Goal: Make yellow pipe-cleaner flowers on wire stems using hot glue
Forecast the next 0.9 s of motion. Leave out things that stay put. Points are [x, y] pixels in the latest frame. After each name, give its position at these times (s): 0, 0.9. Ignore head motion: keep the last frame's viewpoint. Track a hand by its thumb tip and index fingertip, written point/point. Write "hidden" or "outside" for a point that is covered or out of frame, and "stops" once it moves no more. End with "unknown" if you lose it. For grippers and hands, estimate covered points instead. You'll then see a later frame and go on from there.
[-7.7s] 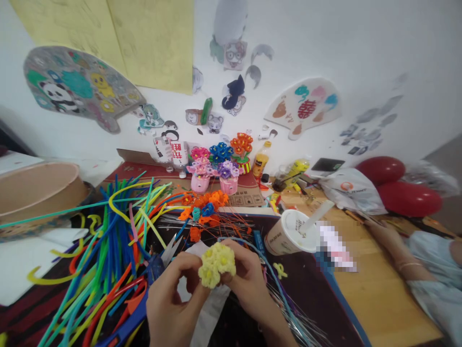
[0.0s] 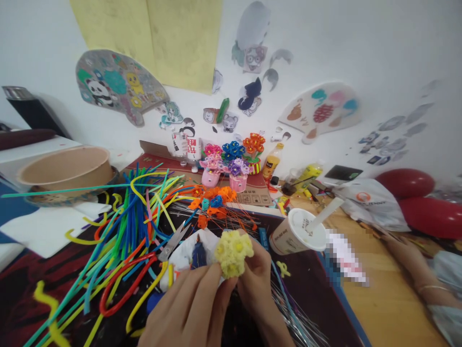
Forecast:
yellow pipe-cleaner flower bunch: [233, 253] [230, 262]
right hand: [234, 258]/[223, 251] [222, 271]/[216, 270]

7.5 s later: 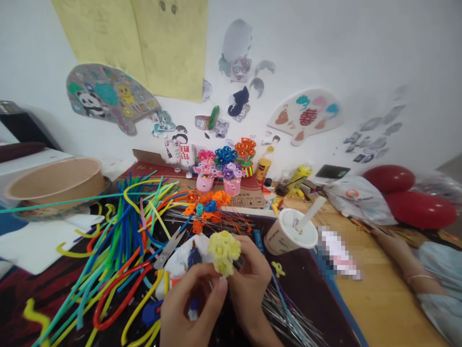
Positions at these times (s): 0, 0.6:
yellow pipe-cleaner flower bunch: [224, 252] [207, 246]
left hand: [222, 278]/[220, 281] [203, 266]/[199, 273]
right hand: [220, 255]/[221, 254] [202, 267]/[203, 255]

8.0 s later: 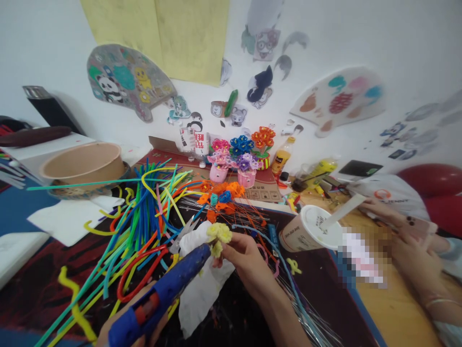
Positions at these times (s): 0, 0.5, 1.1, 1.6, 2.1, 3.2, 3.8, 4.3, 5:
yellow pipe-cleaner flower bunch: [219, 237] [226, 232] [238, 236] [235, 244] [234, 250] [238, 251] [238, 254] [236, 261] [237, 271]
right hand: [218, 244]/[213, 254] [226, 239]/[218, 243] [238, 247]/[231, 241] [235, 261]/[226, 252] [235, 266]/[223, 257] [238, 269]/[225, 256] [230, 263]/[238, 268] [233, 255]/[230, 260] [235, 258]/[233, 277]

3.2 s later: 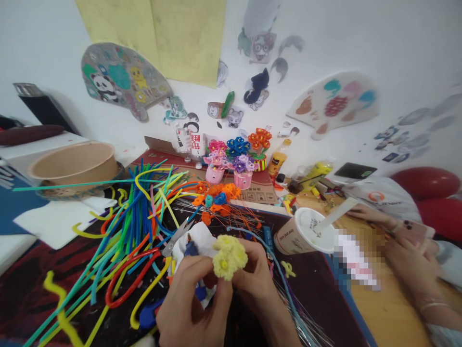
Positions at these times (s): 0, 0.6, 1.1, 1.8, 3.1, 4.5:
yellow pipe-cleaner flower bunch: [229, 256] [230, 259] [228, 266] [228, 277] [224, 274] [208, 266]
left hand: [218, 270]/[221, 271] [214, 278]/[217, 272] [213, 279]/[217, 268] [215, 287]/[219, 296] [206, 289]/[214, 292] [198, 274]/[201, 272]
right hand: [228, 275]/[217, 261] [220, 269]/[228, 274] [225, 260]/[220, 266] [226, 264]/[223, 284] [222, 267]/[219, 287] [203, 315]/[212, 244]

